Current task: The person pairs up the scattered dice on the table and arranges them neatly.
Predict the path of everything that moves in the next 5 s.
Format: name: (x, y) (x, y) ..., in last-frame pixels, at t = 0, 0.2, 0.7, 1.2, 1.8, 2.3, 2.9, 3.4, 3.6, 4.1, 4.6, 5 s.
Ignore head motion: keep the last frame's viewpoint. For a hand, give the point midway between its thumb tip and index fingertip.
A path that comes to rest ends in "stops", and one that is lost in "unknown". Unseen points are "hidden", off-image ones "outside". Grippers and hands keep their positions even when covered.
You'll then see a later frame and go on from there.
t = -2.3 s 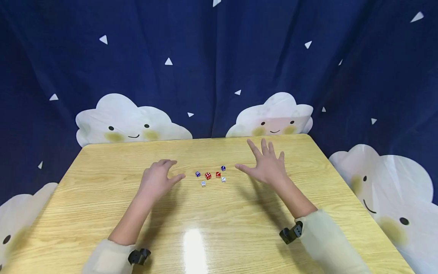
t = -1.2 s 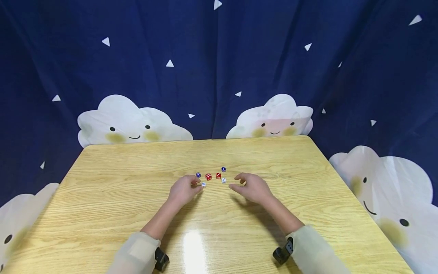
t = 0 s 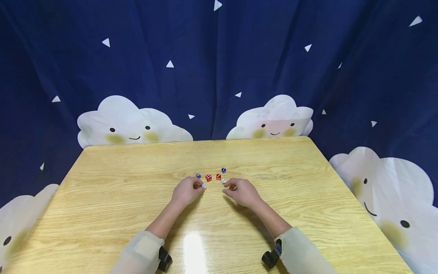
white die: (204, 186) (204, 187) (203, 190) (203, 195) stops
left hand: (206, 187) (205, 188) (205, 191) (206, 196) (206, 199) stops
right hand: (225, 188) (223, 189) (220, 189) (216, 191) (211, 194) (208, 197) (208, 198) (210, 198) (214, 195) (224, 187) (229, 184) (227, 182)

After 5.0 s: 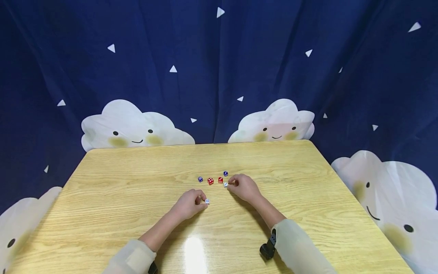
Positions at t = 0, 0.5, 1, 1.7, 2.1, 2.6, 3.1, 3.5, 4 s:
white die: (226, 184) (226, 185) (225, 187) (223, 191) (222, 193) (220, 196) (217, 198) (214, 200) (212, 200)
right hand: (229, 185) (227, 186) (227, 188) (225, 192) (223, 195) (221, 197) (219, 199) (216, 201) (215, 202)

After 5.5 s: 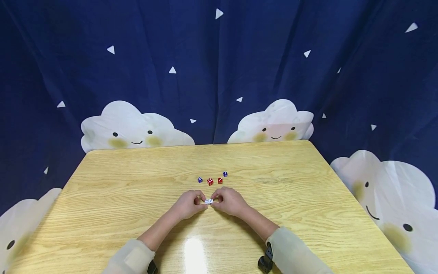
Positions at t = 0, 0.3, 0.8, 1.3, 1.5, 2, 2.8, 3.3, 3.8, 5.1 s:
larger red die: (210, 182) (210, 182) (210, 182) (210, 182) (210, 182) (210, 182) (211, 181) (210, 181) (208, 184) (204, 190)
left hand: (208, 204) (208, 204) (207, 202) (207, 193) (208, 188) (210, 183) (211, 182) (210, 183) (208, 186) (205, 190)

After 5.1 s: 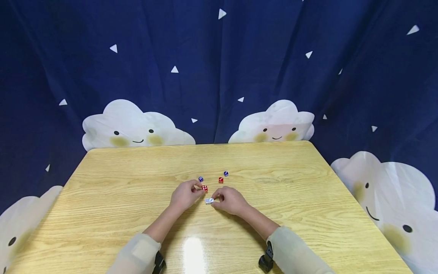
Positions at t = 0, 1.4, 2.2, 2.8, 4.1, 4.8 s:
right hand: (214, 202) (214, 202) (214, 202) (214, 202) (229, 190) (229, 186)

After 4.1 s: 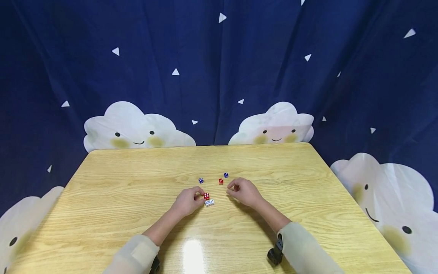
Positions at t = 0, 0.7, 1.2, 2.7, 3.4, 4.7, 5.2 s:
smaller red die: (221, 181) (221, 181) (221, 181) (219, 183) (218, 186) (213, 192) (211, 194)
right hand: (229, 191) (229, 187) (224, 183) (222, 183) (220, 186) (216, 193) (214, 194)

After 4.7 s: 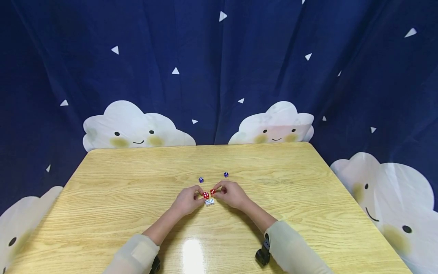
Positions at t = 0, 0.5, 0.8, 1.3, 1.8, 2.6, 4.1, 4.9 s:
left hand: (207, 198) (207, 198) (207, 198) (206, 197) (200, 188) (200, 181) (205, 183) (208, 187)

